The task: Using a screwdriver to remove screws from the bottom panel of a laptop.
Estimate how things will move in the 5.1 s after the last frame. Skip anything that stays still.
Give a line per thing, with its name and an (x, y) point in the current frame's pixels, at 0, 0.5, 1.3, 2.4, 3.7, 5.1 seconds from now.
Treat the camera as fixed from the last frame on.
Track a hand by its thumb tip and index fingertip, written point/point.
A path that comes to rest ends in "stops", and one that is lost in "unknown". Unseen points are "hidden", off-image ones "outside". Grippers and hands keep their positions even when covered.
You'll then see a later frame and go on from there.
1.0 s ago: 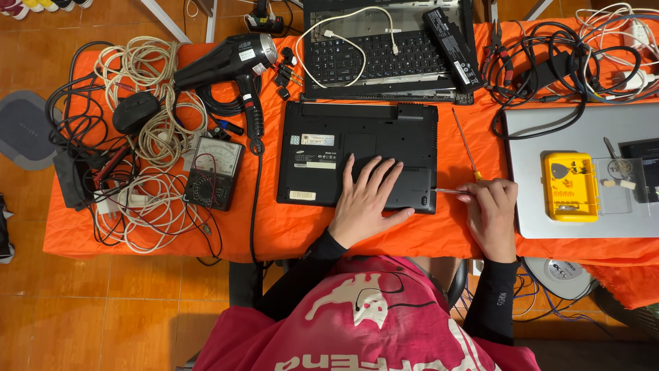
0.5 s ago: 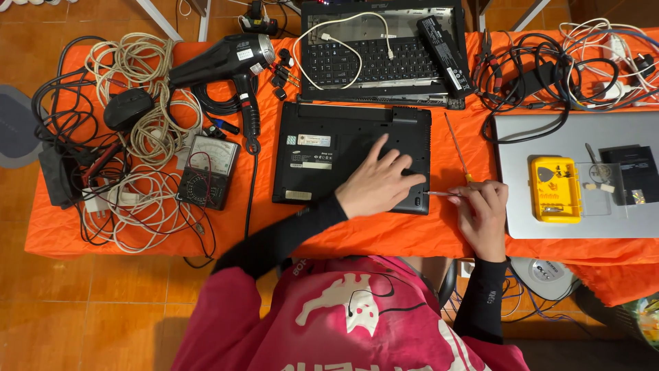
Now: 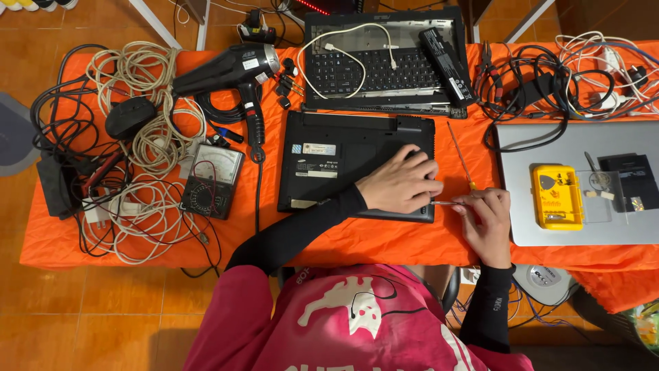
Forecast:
small silver precision screwdriver: (451, 203) (453, 203) (443, 204) (453, 211) (426, 134) (411, 181)
left hand: (428, 195)/(429, 194) (437, 201)/(432, 197) (430, 193)/(425, 191) (438, 212)/(428, 201) (429, 222)/(415, 211) (426, 242)/(428, 244)
right hand: (455, 205)/(458, 198) (450, 207)/(456, 200) (441, 206)/(453, 203) (443, 216)/(455, 209) (435, 141)/(438, 131) (431, 176)/(417, 169)

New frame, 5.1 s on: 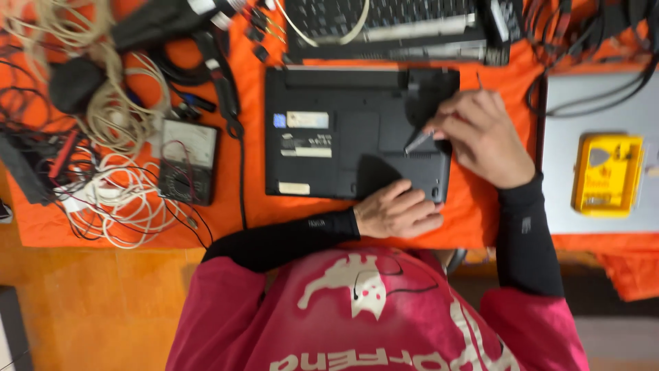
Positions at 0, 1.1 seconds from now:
right hand: (445, 134)/(429, 126) (458, 136)/(431, 122)

